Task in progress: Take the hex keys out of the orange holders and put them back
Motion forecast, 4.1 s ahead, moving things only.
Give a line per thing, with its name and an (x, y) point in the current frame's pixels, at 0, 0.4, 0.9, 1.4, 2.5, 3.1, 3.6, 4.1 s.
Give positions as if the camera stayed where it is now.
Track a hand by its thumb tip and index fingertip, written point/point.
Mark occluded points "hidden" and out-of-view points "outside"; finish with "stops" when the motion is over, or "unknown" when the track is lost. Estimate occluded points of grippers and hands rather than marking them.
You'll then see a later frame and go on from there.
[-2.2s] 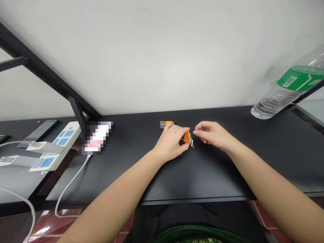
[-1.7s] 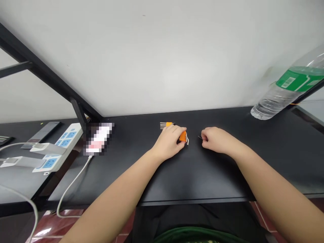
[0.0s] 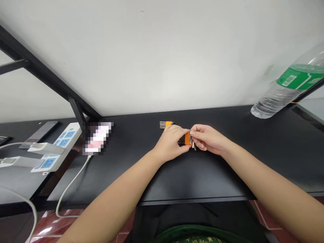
left hand: (189, 144)/(191, 134) (190, 144)/(192, 135) (190, 143)/(194, 132) (189, 144)/(194, 133) (188, 144)/(184, 139) (185, 142)/(184, 137) (187, 142)/(184, 136) (187, 142)/(184, 140)
right hand: (189, 131)/(194, 137) (189, 130)/(197, 139) (190, 132)/(197, 140) (189, 133)/(194, 139) (193, 145)/(190, 141) (190, 142)/(188, 141) (189, 141)/(191, 141) (192, 139)/(193, 141)

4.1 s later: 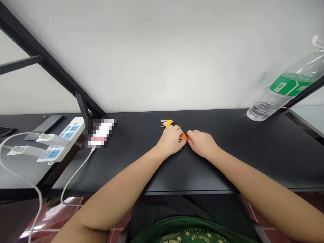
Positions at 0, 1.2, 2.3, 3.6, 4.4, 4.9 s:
largest silver hex key: hidden (189, 137) (195, 135) hidden hidden hidden
left hand: (186, 139)/(183, 138) (184, 139)/(182, 138) (183, 138)/(183, 135) (185, 142)/(186, 133) (186, 140)/(185, 134) (184, 137)/(187, 129)
right hand: (190, 138)/(191, 139) (198, 136)/(197, 139) (205, 133)/(200, 133) (188, 134)/(188, 135) (194, 131)/(193, 132) (194, 129)/(190, 129)

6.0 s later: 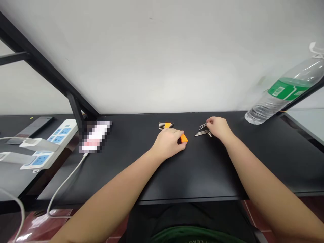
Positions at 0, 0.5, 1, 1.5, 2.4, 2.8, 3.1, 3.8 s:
left hand: (185, 142)/(185, 134) (184, 141)/(184, 133) (183, 140)/(184, 131) (183, 141)/(185, 132) (183, 140)/(184, 131) (184, 140)/(184, 131) (183, 140)/(184, 131) (186, 148)/(190, 139)
right hand: (209, 123)/(206, 123) (210, 127)/(207, 126) (211, 125)/(209, 125) (210, 127)/(209, 128) (213, 128)/(210, 128) (212, 125)/(208, 125) (213, 127)/(208, 128) (211, 133)/(206, 131)

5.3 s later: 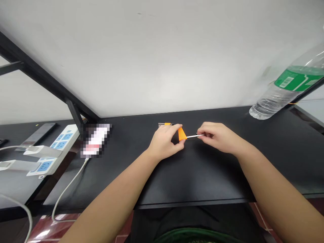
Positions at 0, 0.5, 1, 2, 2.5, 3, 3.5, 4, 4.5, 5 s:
largest silver hex key: (194, 136) (188, 140) (187, 140) (188, 140) (188, 140) (186, 140) (186, 141) (187, 143) hidden hidden
large silver hex key: hidden hidden hidden (201, 134) (201, 133) (189, 137) (198, 135) (191, 138) (190, 140) (188, 140)
left hand: (182, 139)/(183, 126) (185, 141)/(186, 129) (185, 140)/(187, 125) (184, 141)/(182, 134) (185, 142)/(181, 135) (183, 142)/(181, 134) (184, 141)/(181, 136) (187, 143)/(183, 138) (188, 143)/(185, 135) (186, 143)/(184, 132)
right hand: (201, 136)/(201, 140) (193, 142)/(189, 138) (189, 139)/(189, 145) (209, 133)/(204, 135) (208, 133)/(207, 136) (196, 139)/(192, 140) (198, 136)/(193, 133) (197, 136)/(194, 139) (192, 140)/(191, 144) (211, 137)/(212, 140)

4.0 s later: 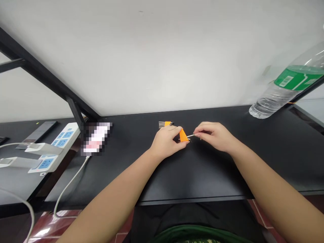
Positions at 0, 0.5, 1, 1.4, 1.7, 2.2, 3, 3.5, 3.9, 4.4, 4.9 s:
medium silver hex key: hidden hidden (204, 134) (192, 137) (191, 137) (190, 137) (188, 136) (188, 137) hidden hidden hidden
slim silver hex key: hidden hidden hidden hidden hidden hidden (204, 129) (204, 131) (192, 136) stops
right hand: (197, 134)/(194, 137) (192, 138)/(191, 142) (211, 135)/(212, 138) (201, 140)/(199, 141) (198, 137)/(196, 141) (196, 137)/(193, 140) (212, 128)/(208, 129) (212, 131)/(211, 134) (201, 139)/(201, 141) (199, 135)/(195, 139) (199, 134)/(195, 138)

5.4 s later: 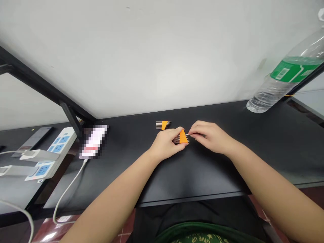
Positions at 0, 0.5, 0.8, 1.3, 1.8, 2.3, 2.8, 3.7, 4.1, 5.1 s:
smallest silver hex key: hidden hidden hidden (206, 125) (206, 125) (206, 125) (206, 125) (205, 127) (203, 127) (191, 134)
small silver hex key: (202, 126) (202, 126) (202, 126) (201, 134) (190, 133) (188, 134) (188, 138) (186, 135) (186, 135) (187, 137)
right hand: (195, 134)/(190, 138) (196, 133)/(190, 132) (211, 125)/(207, 125) (208, 135)/(208, 136) (199, 136)/(199, 138) (197, 134)/(194, 137) (188, 137)/(186, 136) (212, 127)/(211, 130) (210, 128)/(210, 131) (199, 135)/(196, 139)

